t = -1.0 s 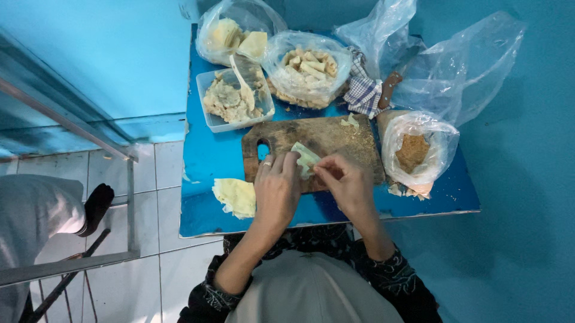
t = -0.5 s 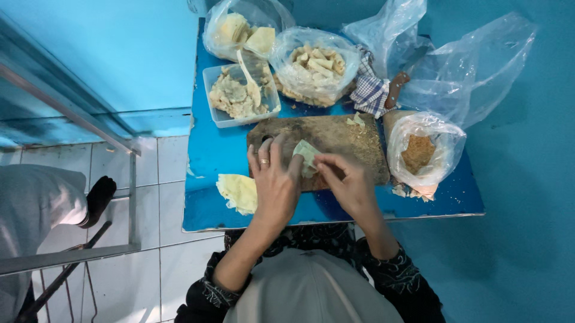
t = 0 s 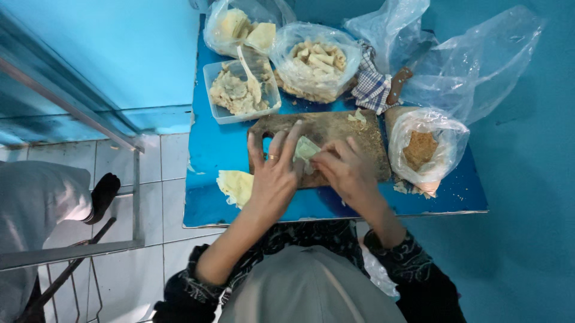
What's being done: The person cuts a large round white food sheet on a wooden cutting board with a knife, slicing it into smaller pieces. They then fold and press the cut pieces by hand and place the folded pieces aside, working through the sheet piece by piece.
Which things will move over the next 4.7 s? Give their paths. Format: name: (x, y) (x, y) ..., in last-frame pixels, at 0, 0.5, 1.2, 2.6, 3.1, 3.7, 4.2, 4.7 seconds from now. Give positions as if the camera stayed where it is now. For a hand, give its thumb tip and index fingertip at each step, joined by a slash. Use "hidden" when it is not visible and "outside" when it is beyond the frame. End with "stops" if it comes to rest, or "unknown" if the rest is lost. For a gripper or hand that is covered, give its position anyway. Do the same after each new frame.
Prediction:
left hand: (297, 171)/(293, 163) (299, 161)/(297, 151) (298, 157)/(301, 153) (292, 160)/(303, 156) (293, 161)/(303, 156) (289, 157)/(303, 154) (300, 155)/(296, 149) (299, 166)/(293, 154)
right hand: (317, 166)/(316, 159) (315, 164)/(318, 155) (310, 156)/(315, 149) (320, 170)/(323, 162) (315, 175)/(319, 168) (309, 170)/(312, 165) (309, 173)/(308, 169) (319, 174)/(313, 166)

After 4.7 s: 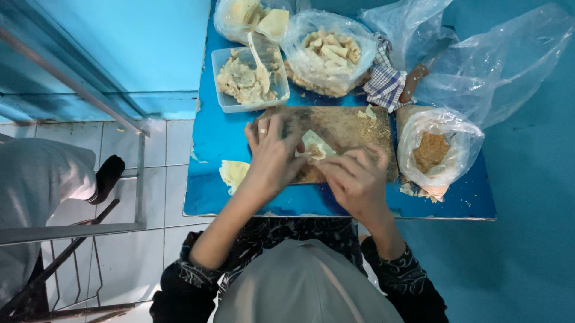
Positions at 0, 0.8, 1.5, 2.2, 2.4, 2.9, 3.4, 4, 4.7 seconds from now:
left hand: (305, 160)/(300, 148) (303, 166)/(301, 153) (303, 165)/(306, 154) (306, 162)/(305, 154) (307, 163)/(306, 154) (305, 159)/(305, 152) (307, 156)/(305, 150) (309, 151)/(305, 149) (307, 152)/(312, 136)
right hand: (325, 170)/(319, 161) (329, 169)/(330, 154) (329, 156)/(330, 149) (329, 158)/(334, 153) (326, 159)/(325, 152) (325, 174)/(320, 154) (321, 151)/(325, 150) (323, 149)/(321, 147) (319, 149)/(324, 143)

